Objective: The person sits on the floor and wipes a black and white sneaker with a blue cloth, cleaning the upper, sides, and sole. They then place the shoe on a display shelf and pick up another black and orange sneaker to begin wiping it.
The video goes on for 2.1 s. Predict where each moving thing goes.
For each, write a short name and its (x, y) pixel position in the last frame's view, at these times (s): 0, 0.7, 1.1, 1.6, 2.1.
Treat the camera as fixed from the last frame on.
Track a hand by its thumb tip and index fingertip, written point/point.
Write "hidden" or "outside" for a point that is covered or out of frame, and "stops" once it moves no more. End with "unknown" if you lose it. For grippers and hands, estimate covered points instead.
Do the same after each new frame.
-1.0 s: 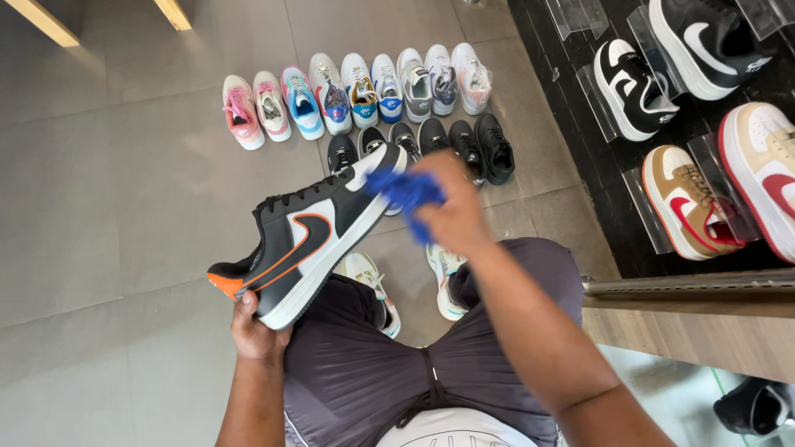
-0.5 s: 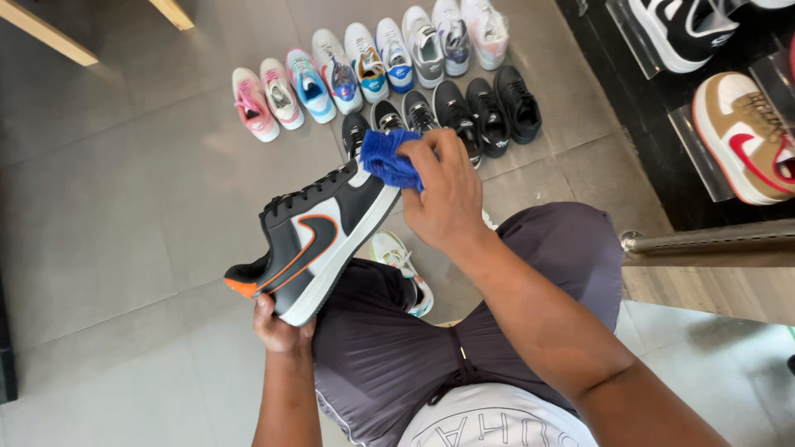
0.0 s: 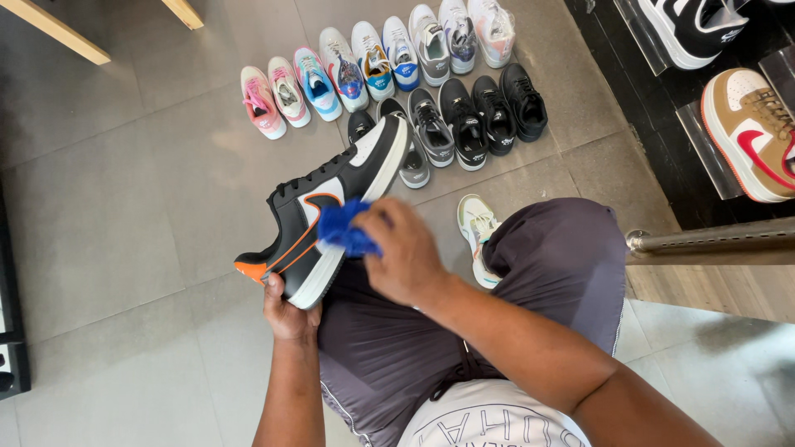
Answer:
blue cloth: (345, 228) (362, 191) (333, 257) (302, 292) (420, 105)
left hand: (269, 280)/(282, 249) (270, 276)/(285, 249) (264, 273)/(284, 256) (256, 266)/(315, 259) (275, 273)/(286, 244)
right hand: (375, 254)/(356, 231) (392, 213)/(370, 191) (364, 264)/(333, 249) (333, 304)/(299, 304) (445, 114)/(422, 101)

